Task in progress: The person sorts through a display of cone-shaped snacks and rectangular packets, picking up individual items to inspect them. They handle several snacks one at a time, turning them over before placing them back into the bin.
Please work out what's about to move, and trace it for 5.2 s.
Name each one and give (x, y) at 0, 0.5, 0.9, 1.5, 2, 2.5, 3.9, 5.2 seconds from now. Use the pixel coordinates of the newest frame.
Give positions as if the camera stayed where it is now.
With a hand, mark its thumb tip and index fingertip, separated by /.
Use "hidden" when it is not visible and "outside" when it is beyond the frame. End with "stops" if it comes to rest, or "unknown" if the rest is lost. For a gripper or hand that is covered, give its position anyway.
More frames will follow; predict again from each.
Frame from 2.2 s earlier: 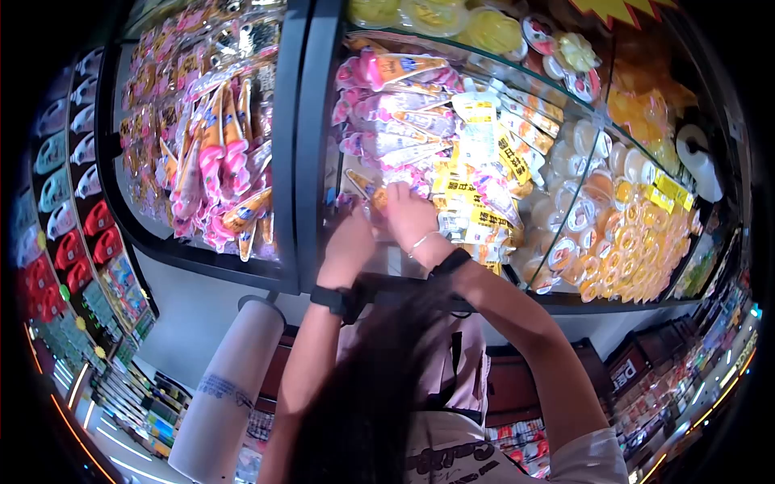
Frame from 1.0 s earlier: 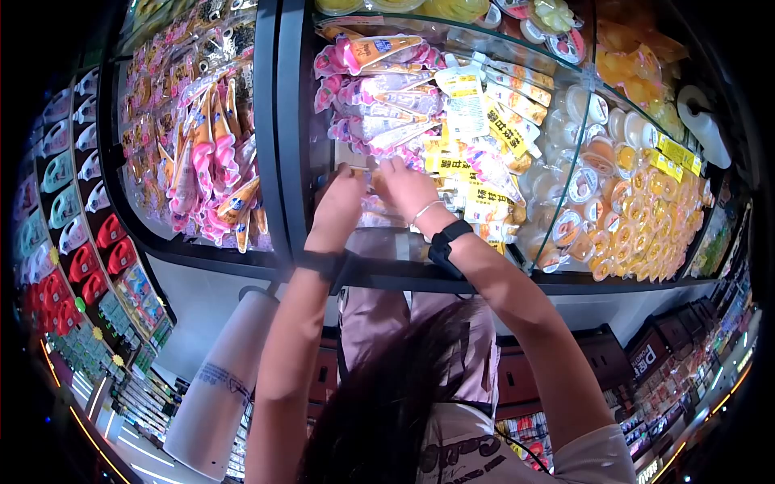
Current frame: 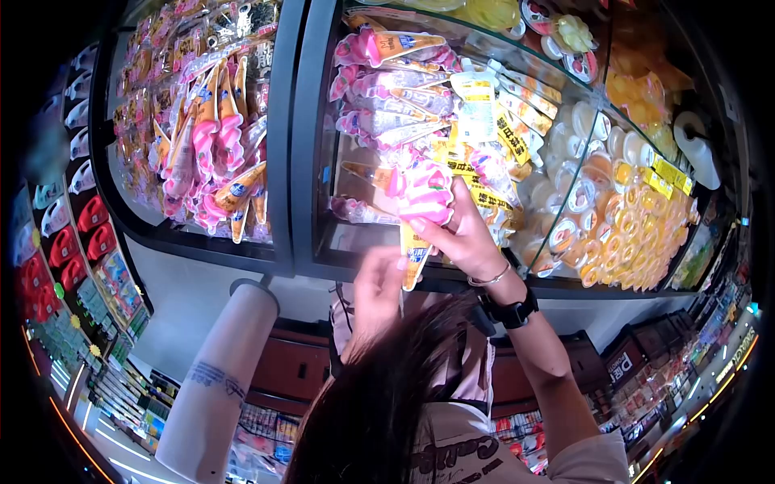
pink and orange cone snack: (420, 218) (453, 209) (431, 212) (386, 230) (392, 205) (388, 199) stops
pink and orange cone snack: (378, 177) (378, 177) (378, 177) (378, 177) (378, 177) (378, 177) (358, 168) (399, 169)
left hand: (403, 260)/(404, 250) (398, 261)/(405, 234) (373, 236)/(368, 216) (384, 241)/(399, 256) (360, 211)/(357, 201) (381, 220)/(376, 205) (392, 240)/(387, 212) (375, 169)/(385, 157)
right hand: (412, 223)/(424, 186) (444, 211)/(446, 182) (434, 229)/(431, 212) (436, 231)/(432, 185) (411, 207)/(411, 196) (410, 199)/(408, 188) (377, 177)/(378, 168) (416, 189)/(423, 176)

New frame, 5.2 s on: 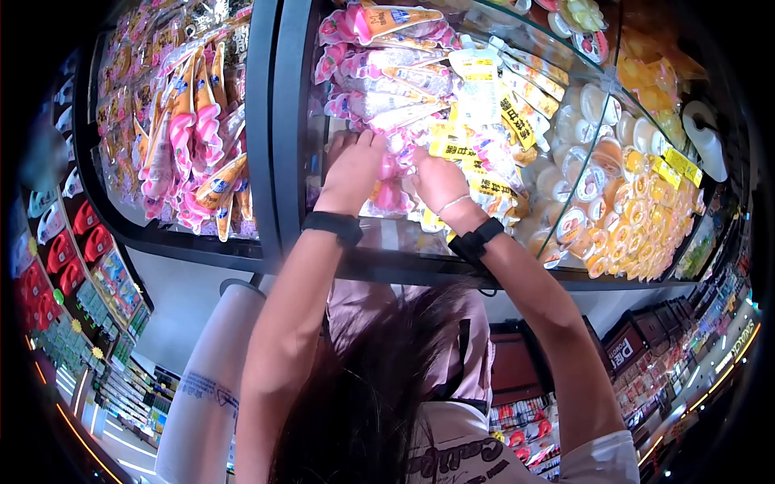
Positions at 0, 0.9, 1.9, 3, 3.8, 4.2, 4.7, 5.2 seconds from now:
pink and orange cone snack: (394, 155) (466, 198) (420, 216) (423, 196) (353, 165) (352, 158) hidden hidden
left hand: (369, 155)/(379, 142) (446, 232)/(436, 202) (398, 222)/(362, 171) (419, 209)/(415, 201) (384, 230)/(388, 205) (386, 227)/(381, 190) (353, 179)/(365, 146) (350, 169)/(358, 145)
right hand: (413, 176)/(421, 162) (452, 203)/(480, 155) (453, 232)/(448, 194) (436, 216)/(433, 184) (385, 170)/(383, 161) (379, 170)/(381, 159) (396, 190)/(396, 191) (392, 185)/(397, 181)

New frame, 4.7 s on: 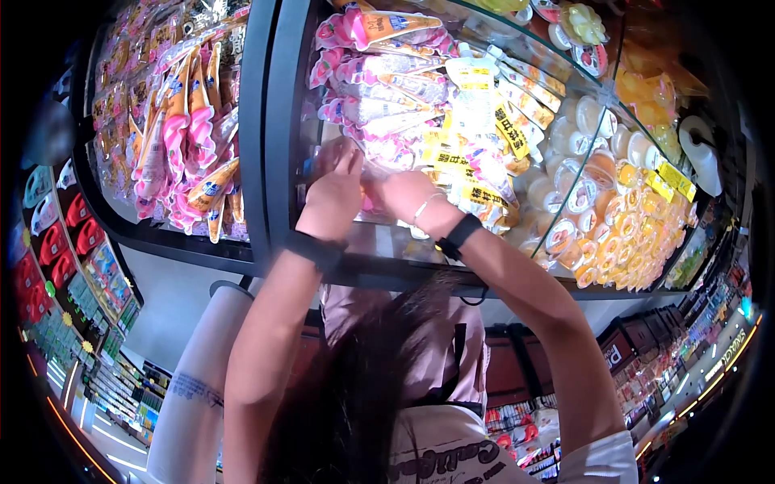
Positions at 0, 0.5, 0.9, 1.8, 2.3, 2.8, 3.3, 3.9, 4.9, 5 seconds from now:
pink and orange cone snack: hidden hidden (385, 152) (424, 213) (405, 219) (429, 243) (431, 248) (420, 244) (363, 154) hidden
left hand: (344, 184)/(357, 152) (342, 173)/(351, 150) (353, 187)/(359, 155) (408, 229)/(420, 184) (366, 201)/(363, 175) (399, 261)/(392, 226) (413, 258)/(412, 222) (411, 257)/(403, 231) (373, 171)/(347, 150) (376, 178)/(357, 141)
right hand: (387, 196)/(387, 197) (383, 191)/(388, 187) (407, 167)/(412, 155) (423, 209)/(426, 212) (452, 239)/(445, 209) (462, 252)/(465, 226) (455, 247)/(457, 237) (431, 237)/(436, 225) (386, 162)/(381, 147) (384, 157)/(380, 145)

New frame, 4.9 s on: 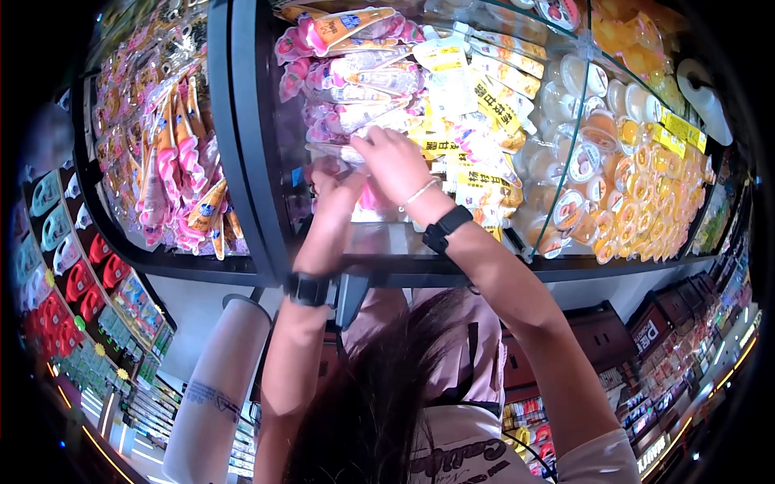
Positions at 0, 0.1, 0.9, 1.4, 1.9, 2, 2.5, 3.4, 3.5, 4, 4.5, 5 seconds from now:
pink and orange cone snack: (344, 155) hidden hidden hidden hidden hidden hidden (361, 152) stops
pink and orange cone snack: hidden hidden (369, 133) (378, 128) (384, 128) (386, 124) (409, 164) (407, 218) (402, 236) (401, 252) (381, 244) (379, 246)
left hand: (359, 170)/(333, 154) (364, 177)/(338, 143) (364, 159)/(350, 143) (365, 154)/(346, 136) (373, 156)/(364, 133) (380, 151)/(366, 127) (381, 178)/(375, 150) (390, 232)/(380, 204) (383, 229)/(384, 217) (393, 257)/(388, 240) (376, 247)/(372, 232) (357, 222)/(386, 243)
right hand: (371, 159)/(363, 145) (366, 155)/(361, 144) (391, 128)/(385, 120) (407, 126)/(400, 113) (401, 130)/(400, 115) (401, 129)/(404, 111) (428, 183)/(433, 157) (440, 231)/(442, 211) (440, 243)/(440, 222) (433, 246)/(436, 229) (414, 241)/(419, 224) (405, 234)/(406, 211)

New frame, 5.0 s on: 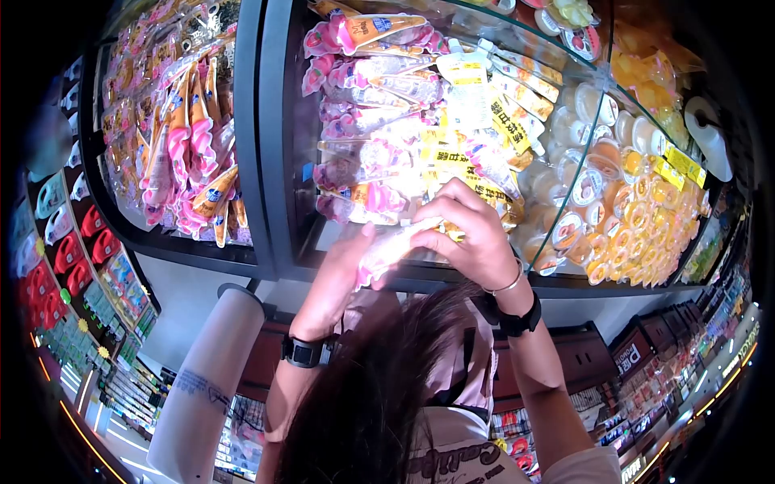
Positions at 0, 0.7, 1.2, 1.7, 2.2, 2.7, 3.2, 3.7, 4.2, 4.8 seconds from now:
pink and orange cone snack: (390, 249) (376, 234) (329, 213) (335, 205) (341, 202) (357, 199) (379, 199) stops
pink and orange cone snack: hidden hidden hidden hidden hidden hidden (396, 71) (401, 96) (416, 170) (453, 230)
left hand: (368, 224)/(393, 247) (398, 270)/(396, 245) (382, 218)/(368, 198) (365, 214)/(369, 204) (358, 213)/(360, 196) (352, 202)/(337, 183) (395, 102)/(403, 85) (377, 103)/(370, 91) (390, 204)/(343, 150) (412, 224)/(411, 216)
right hand: (416, 241)/(420, 219) (377, 242)/(381, 207) (366, 217)/(364, 200) (365, 212)/(360, 199) (375, 203)/(373, 185) (385, 197)/(380, 184) (424, 100)/(416, 77) (428, 119)/(485, 63) (431, 200)/(440, 144) (470, 236)/(451, 219)

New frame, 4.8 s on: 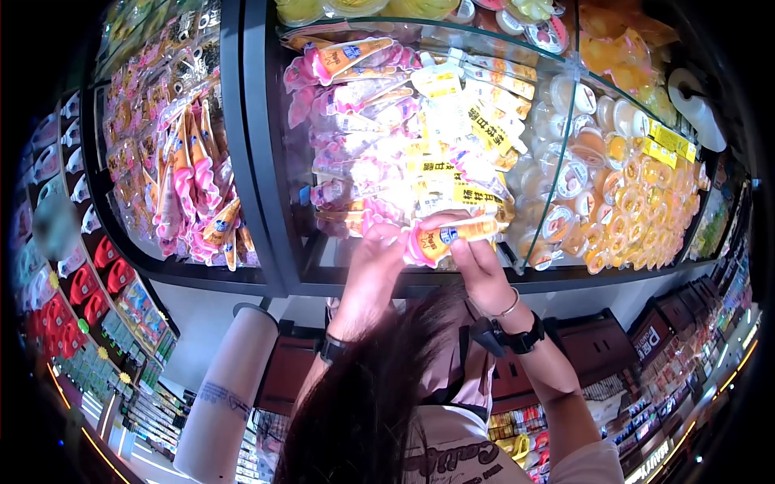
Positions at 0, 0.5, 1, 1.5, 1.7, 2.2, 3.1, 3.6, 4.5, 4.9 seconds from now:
pink and orange cone snack: (436, 238) (409, 258) (447, 200) (401, 230) (412, 223) (410, 226) (371, 212) (337, 184) (335, 180) (344, 183)
left hand: (399, 236)/(398, 229) (384, 219)/(395, 213) (419, 244)/(409, 231) (374, 227)/(379, 208) (380, 227)/(390, 206) (415, 235)/(404, 212) (362, 208)/(379, 198) (323, 196)/(331, 192) (340, 204)/(328, 179) (342, 208)/(337, 192)
right hand: (448, 243)/(431, 229) (412, 234)/(420, 219) (438, 216)/(433, 194) (431, 261)/(420, 219) (414, 240)/(409, 209) (409, 246)/(421, 226) (374, 239)/(362, 180) (345, 192)/(338, 168) (354, 186)/(348, 168) (367, 183)/(358, 170)

